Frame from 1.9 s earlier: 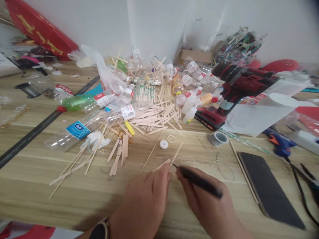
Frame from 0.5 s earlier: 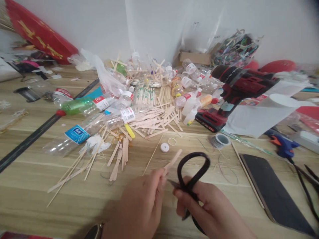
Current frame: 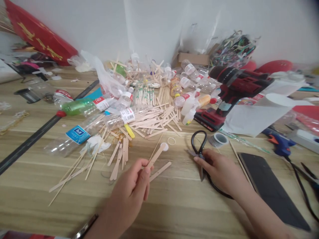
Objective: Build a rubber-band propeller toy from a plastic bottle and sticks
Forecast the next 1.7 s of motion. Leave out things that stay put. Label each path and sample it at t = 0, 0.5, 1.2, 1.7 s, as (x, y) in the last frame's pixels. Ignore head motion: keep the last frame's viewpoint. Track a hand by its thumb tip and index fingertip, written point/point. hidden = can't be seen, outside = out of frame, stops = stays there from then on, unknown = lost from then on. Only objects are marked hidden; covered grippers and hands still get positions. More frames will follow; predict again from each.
wooden popsicle stick: (156, 157) (164, 168) (162, 180) (159, 178)
wooden popsicle stick: (160, 171) (160, 171) (160, 171) (154, 160)
left hand: (149, 166)/(151, 176) (169, 179)/(168, 197) (147, 166)/(145, 171) (145, 158)/(142, 163)
right hand: (196, 156)/(198, 160) (179, 180)/(165, 172) (174, 176)/(164, 174) (173, 173)/(160, 171)

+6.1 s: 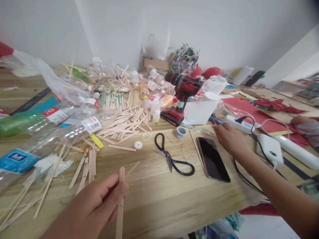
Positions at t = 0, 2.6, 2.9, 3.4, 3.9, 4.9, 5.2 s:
wooden popsicle stick: (120, 202) (150, 151) (147, 154) (145, 154) (149, 155) (141, 163) (139, 175)
thin bamboo skewer: (129, 173) (100, 224) (101, 222) (145, 164) (100, 218) (103, 234) (140, 176)
left hand: (134, 180)/(119, 207) (137, 168)/(140, 182) (141, 166)/(144, 182) (139, 180)/(140, 186) (140, 164)/(143, 181) (145, 165)/(146, 183) (139, 177)/(141, 194)
right hand: (212, 128)/(208, 133) (148, 166)/(148, 156) (149, 162)/(141, 158) (150, 163)/(139, 158) (153, 163)/(143, 160) (148, 171)/(137, 164) (141, 185)/(143, 196)

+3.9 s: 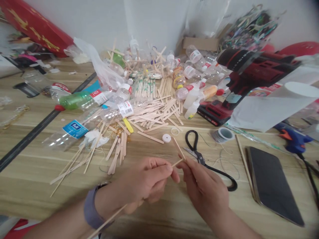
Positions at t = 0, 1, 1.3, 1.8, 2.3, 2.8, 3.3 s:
wooden popsicle stick: (183, 155) (174, 161) (170, 174) (173, 161) (157, 194) (159, 200) (162, 198)
thin bamboo skewer: (131, 202) (132, 218) (171, 175) (147, 194) (160, 190) (164, 197) hidden
left hand: (172, 162)/(175, 183) (178, 165)/(176, 184) (171, 177)/(170, 195) (149, 194)/(149, 213) (158, 193)/(158, 205) (164, 200)/(165, 228) (166, 197)/(167, 226)
right hand: (187, 165)/(175, 158) (180, 172)/(169, 161) (171, 186)/(173, 198) (176, 166)/(170, 165) (161, 205)/(144, 186) (165, 181)/(153, 204) (164, 182)/(159, 205)

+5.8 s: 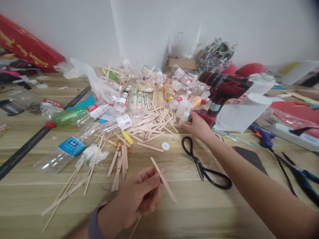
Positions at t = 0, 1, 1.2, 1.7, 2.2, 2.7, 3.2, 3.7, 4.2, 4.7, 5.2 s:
wooden popsicle stick: (163, 180) (175, 183) (169, 187) (173, 188) (175, 188) (174, 186) (174, 186) (174, 187) (175, 187) (175, 188) (173, 182)
thin bamboo skewer: (140, 218) (145, 223) (147, 225) (146, 218) (145, 213) (142, 213) (138, 215) (137, 216) (138, 215) stops
glue bottle with yellow-green label: (185, 117) (197, 162) (199, 155) (196, 151) (197, 151) (189, 152) (189, 149) (187, 148) (186, 149) (187, 149) (191, 147)
left hand: (165, 173)/(160, 185) (177, 172)/(170, 184) (171, 177)/(165, 187) (174, 180)/(167, 191) (176, 180)/(169, 192) (174, 179)/(169, 192) (175, 178)/(171, 191) (175, 180)/(170, 193) (177, 178)/(172, 193) (178, 180)/(171, 194) (173, 173)/(166, 184)
right hand: (181, 124)/(184, 117) (199, 168)/(186, 156) (204, 156)/(193, 151) (208, 155)/(194, 144) (212, 157)/(201, 152) (213, 160)/(199, 154) (208, 156)/(196, 148) (202, 152)/(193, 148) (194, 148)/(188, 148) (194, 147)/(188, 148) (206, 155)/(195, 144)

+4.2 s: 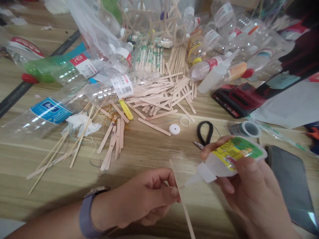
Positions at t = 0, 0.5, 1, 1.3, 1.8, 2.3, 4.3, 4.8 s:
wooden popsicle stick: (181, 195) (182, 198) (180, 188) (179, 188) (180, 191) (181, 192) (178, 186) (172, 182)
thin bamboo skewer: (120, 228) (121, 228) (122, 228) (121, 228) (118, 231) (116, 233) (119, 232) (130, 225)
glue bottle with yellow-green label: (230, 158) (233, 159) (268, 170) (269, 179) (265, 194) (263, 193) hidden hidden
left hand: (191, 190)/(174, 196) (192, 196)/(173, 199) (184, 179)/(168, 184) (185, 180)/(167, 183) (186, 180)/(170, 186) (186, 182)/(171, 187) (185, 178)/(170, 184) (180, 180)/(172, 191)
right hand: (238, 152)/(218, 145) (242, 153)/(218, 146) (290, 190)/(247, 146) (287, 201)/(242, 158) unknown

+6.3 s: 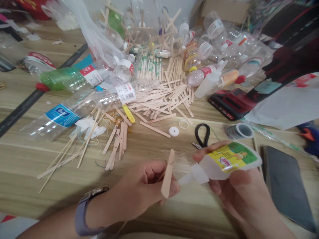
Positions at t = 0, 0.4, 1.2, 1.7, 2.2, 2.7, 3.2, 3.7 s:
wooden popsicle stick: (168, 173) (175, 178) (171, 171) (171, 168) (169, 167) (166, 161) (168, 166) (166, 163)
thin bamboo skewer: (125, 224) (135, 214) (133, 217) (130, 220) (136, 214) (139, 205) (133, 219) (136, 211)
glue bottle with yellow-green label: (227, 161) (226, 162) (242, 170) (238, 170) (234, 167) (229, 159) (229, 165) (230, 162)
left hand: (187, 186)/(169, 195) (187, 184)/(173, 193) (178, 169)/(177, 190) (183, 173)/(171, 188) (175, 172)/(169, 184) (178, 169)/(167, 178) (183, 175)/(167, 187) (179, 174)/(170, 180)
right hand: (244, 176)/(212, 149) (243, 174)/(213, 148) (249, 189)/(226, 154) (237, 191)/(220, 154) (238, 184)/(220, 151) (236, 162)/(216, 145) (232, 178)/(212, 152) (236, 172)/(214, 148)

